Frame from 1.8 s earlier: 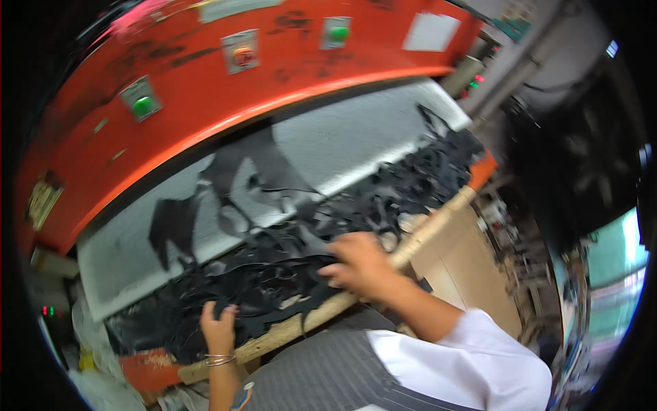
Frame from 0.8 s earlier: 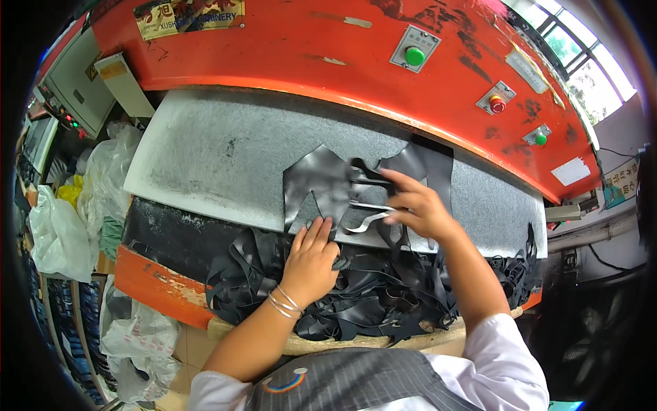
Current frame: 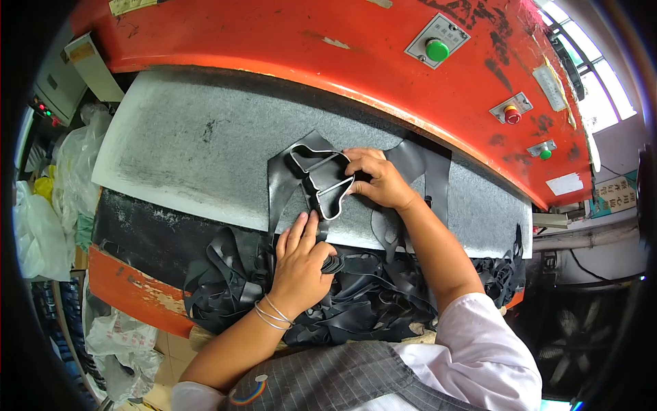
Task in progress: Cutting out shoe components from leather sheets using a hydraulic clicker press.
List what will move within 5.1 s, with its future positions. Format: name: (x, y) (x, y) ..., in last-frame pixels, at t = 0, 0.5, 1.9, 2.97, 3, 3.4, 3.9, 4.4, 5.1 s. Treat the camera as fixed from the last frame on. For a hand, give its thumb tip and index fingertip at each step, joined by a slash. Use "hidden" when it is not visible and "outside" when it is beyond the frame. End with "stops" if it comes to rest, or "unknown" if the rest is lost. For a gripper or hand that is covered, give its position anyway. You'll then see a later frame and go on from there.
large three-section metal cutting die: (320, 180) (320, 179) hidden (393, 190) (405, 198) (451, 239) (480, 263) (410, 191) (420, 178)
black leather sheet: (359, 180) (369, 187) (352, 263) (397, 159) (394, 159) (402, 167) (414, 193) (386, 183) (397, 192)
stack of cut black leather pieces: (332, 264) (316, 258) (282, 327) (230, 184) (227, 193) (301, 185) (405, 236) (328, 203) (366, 248)
sliding press table with grey cutting board: (313, 206) (313, 206) (345, 210) stops
left hand: (327, 270)/(330, 254) (320, 254)/(317, 246) (281, 336)/(275, 327) (246, 187)/(226, 174) (238, 201)/(219, 188) (319, 194)/(305, 182) (409, 242)/(406, 229) (330, 212)/(317, 199) (369, 253)/(365, 247)
right hand: (347, 194)/(348, 173) (359, 205)/(367, 161) (378, 347)/(391, 331) (372, 211)/(388, 169) (393, 218)/(410, 179) (445, 256)/(460, 234) (471, 275)/(490, 253) (405, 202)/(422, 173) (428, 205)/(428, 189)

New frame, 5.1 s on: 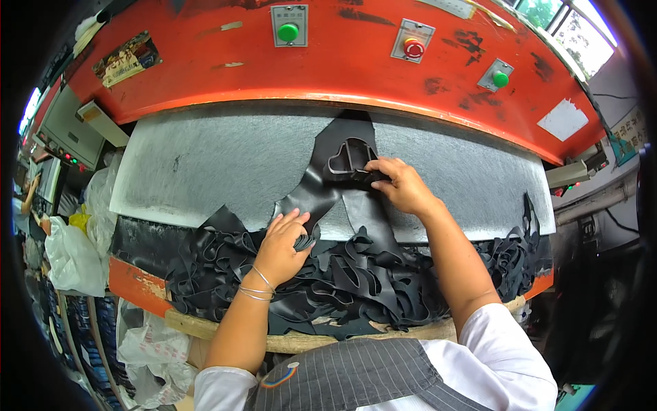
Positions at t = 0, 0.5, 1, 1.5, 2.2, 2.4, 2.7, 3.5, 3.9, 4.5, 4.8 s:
large three-section metal cutting die: (352, 159) (332, 184) (335, 182) (328, 198) (329, 195) (329, 195) (329, 195) (329, 185) (331, 186) (319, 172) (318, 170)
black leather sheet: (337, 180) (345, 176) (348, 176) (351, 179) (358, 171) (359, 169) (358, 164) (352, 178) (359, 181) (350, 173) (355, 171)
stack of cut black leather pieces: (305, 239) (305, 245) (306, 251) (291, 197) (286, 200) (287, 198) (279, 169) hidden hidden (303, 238) (306, 242)
left hand: (311, 245)/(302, 238) (324, 275)/(328, 265) (312, 250)/(302, 241) (290, 204)/(282, 195) (289, 205)/(276, 198) (290, 203)/(278, 196) (285, 179)/(274, 172) (321, 259)/(312, 245) (317, 254)/(313, 246) (303, 239)/(299, 228) (302, 242)/(300, 231)
right hand: (375, 187)/(369, 170) (359, 193)/(345, 174) (357, 189)/(350, 161) (352, 200)/(341, 174) (362, 148)/(382, 134) (367, 146)/(385, 139) (375, 136)/(389, 135) (358, 199)/(357, 169) (360, 199)/(362, 172) (345, 187)/(341, 158) (357, 184)/(344, 153)

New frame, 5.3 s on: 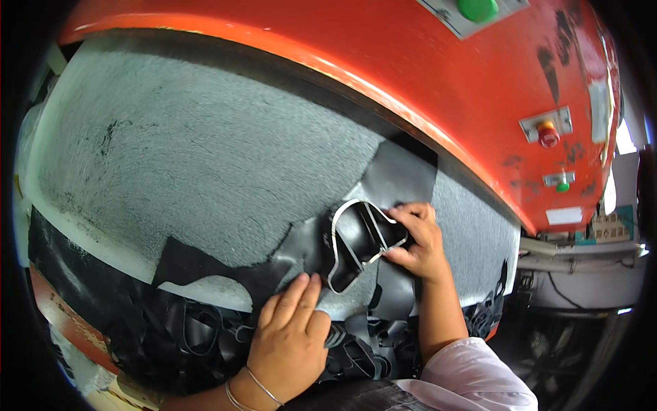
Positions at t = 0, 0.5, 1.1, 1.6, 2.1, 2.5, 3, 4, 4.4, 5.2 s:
large three-section metal cutting die: (361, 241) (363, 241) (440, 301) (440, 301) (440, 301) (440, 301) (419, 203) (384, 204) stops
black leather sheet: (380, 211) (382, 216) (368, 235) (368, 235) (368, 235) (368, 235) (359, 210) (376, 230) (379, 267) (379, 267)
stack of cut black leather pieces: (334, 335) (333, 335) (288, 322) (458, 409) (278, 404) (247, 368) (230, 228) (333, 192) (519, 251) outside
sliding press table with grey cutting board: (282, 252) (282, 252) (282, 252) (282, 252) (336, 251) (352, 264) (352, 264) (352, 264) (352, 264) (322, 226)
left hand: (319, 332)/(317, 325) (319, 326)/(315, 321) (333, 319)/(321, 301) outside/(444, 410) (287, 405)/(273, 404) (275, 368)/(259, 352) (240, 235)/(218, 220) (352, 198)/(341, 183) (525, 257)/(515, 241) outside/(301, 406)
right hand: (378, 253)/(388, 213) (381, 254)/(391, 216) (570, 240)/(575, 234) (540, 298)/(555, 280) (364, 389)/(372, 380) (403, 348)/(404, 325) (387, 223)/(395, 208) (431, 226)/(464, 200) (571, 236)/(569, 236) (351, 408)/(353, 401)

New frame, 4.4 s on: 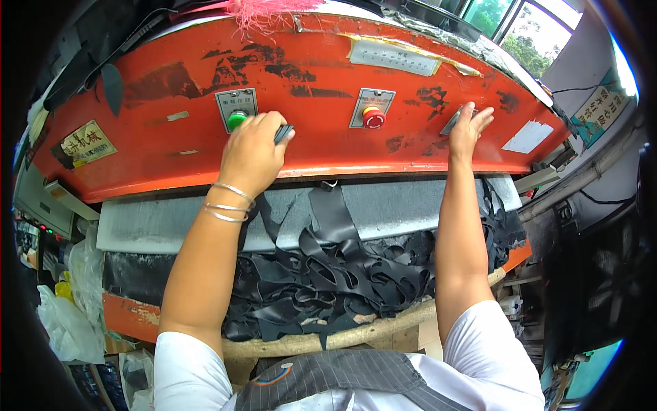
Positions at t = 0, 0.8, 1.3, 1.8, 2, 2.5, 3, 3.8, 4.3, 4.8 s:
large three-section metal cutting die: (328, 185) (328, 185) (312, 167) (326, 139) (300, 148) (307, 156) (302, 159) (302, 159) (302, 159) (290, 157)
black leather sheet: (331, 211) (331, 211) (318, 192) (316, 194) (312, 201) (323, 202) stops
stack of cut black leather pieces: (282, 134) (303, 339) (283, 173) (266, 186) (270, 179) (285, 187) (268, 172) (278, 329) (279, 340) (279, 171)
left hand: (286, 133)/(276, 132) (312, 341)/(304, 336) (284, 176)/(273, 169) (278, 189)/(264, 186) (279, 182)/(271, 177) (289, 189)/(282, 183) (277, 171)/(272, 167) (287, 331)/(280, 325) (289, 341)/(282, 336) (284, 174)/(268, 168)
right hand: (468, 105)/(490, 110) (362, 347)/(357, 335) (321, 190)/(331, 179) (343, 157)/(352, 159) (319, 158)/(328, 154) (319, 168)/(324, 149) (340, 137)/(352, 120) (455, 144)/(457, 132) (344, 177)/(347, 150) (303, 171)/(286, 144)

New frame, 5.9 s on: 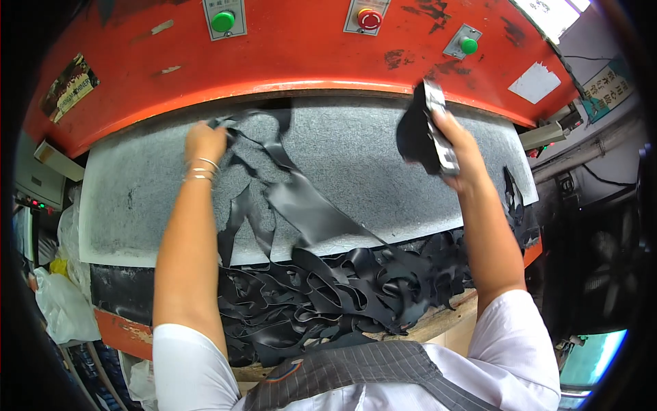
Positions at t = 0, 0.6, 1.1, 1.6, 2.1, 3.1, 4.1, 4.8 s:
large three-section metal cutting die: (439, 125) (390, 326) (451, 311) (443, 295) stops
small oval metal cutting die: hidden hidden hidden hidden (311, 248) (283, 247) hidden (299, 215)
black leather sheet: (289, 195) (273, 209) (273, 209) (273, 209) (269, 197) (269, 199) (269, 199) (273, 193)
stack of cut black leather pieces: (218, 125) (360, 332) (332, 368) (212, 379) (298, 270) (189, 273) (301, 400) (294, 284)
sliding press table with grey cutting board: (313, 216) (313, 216) (313, 216) (313, 216) (313, 216) (313, 216) (294, 235) (294, 225)
left hand: (222, 126)/(210, 128) (389, 345)/(384, 306) (347, 364)/(332, 364) (182, 389)/(162, 366) (296, 286)/(292, 268) (188, 269)/(187, 258) (301, 396)/(290, 385) (286, 271)/(275, 259)
right hand: (440, 111)/(423, 110) (399, 351)/(392, 322) (446, 340)/(451, 317) (340, 348)/(337, 340) (324, 253)/(314, 240) (384, 191)/(406, 149) (343, 388)/(336, 378) (313, 218)/(318, 193)

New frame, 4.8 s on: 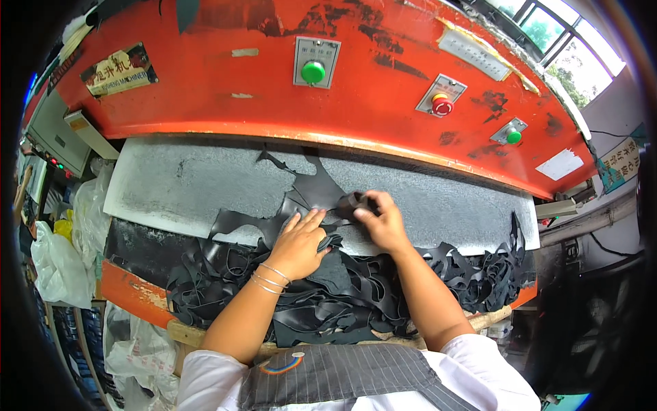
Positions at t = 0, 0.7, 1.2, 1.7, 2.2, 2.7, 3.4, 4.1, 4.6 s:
small oval metal cutting die: (354, 203) (317, 190) (325, 193) (333, 196) (341, 199) (442, 254) (411, 341) (488, 313) (510, 304)
black leather sheet: (314, 191) (302, 192) (302, 192) (302, 192) (302, 192) (302, 192) (302, 192) (192, 235) (324, 250)
pile of black leather scraps: (344, 293) (344, 293) (344, 293) (344, 293) (344, 293) (344, 293) (338, 292) (169, 299) (366, 310)
stack of cut black leather pieces: (331, 262) (289, 205) (307, 257) (309, 358) (342, 337) (351, 323) (290, 345) (117, 272) (333, 358)
sliding press table with grey cutting board: (323, 221) (323, 221) (323, 221) (334, 218) (349, 203) stops
left hand: (327, 250)/(319, 239) (295, 211)/(287, 198) (308, 268)/(305, 244) (307, 355)/(299, 344) (343, 340)/(344, 330) (347, 313)/(353, 302) (292, 330)/(291, 318) (129, 279)/(108, 255) (345, 363)/(338, 346)
right hand: (356, 212)/(362, 195) (406, 161)/(423, 143) (505, 217)/(511, 198) (338, 364)/(336, 348) (337, 218)/(347, 195) (424, 265)/(430, 245) (397, 341)/(411, 321) (472, 310)/(485, 298) (490, 309)/(499, 289)

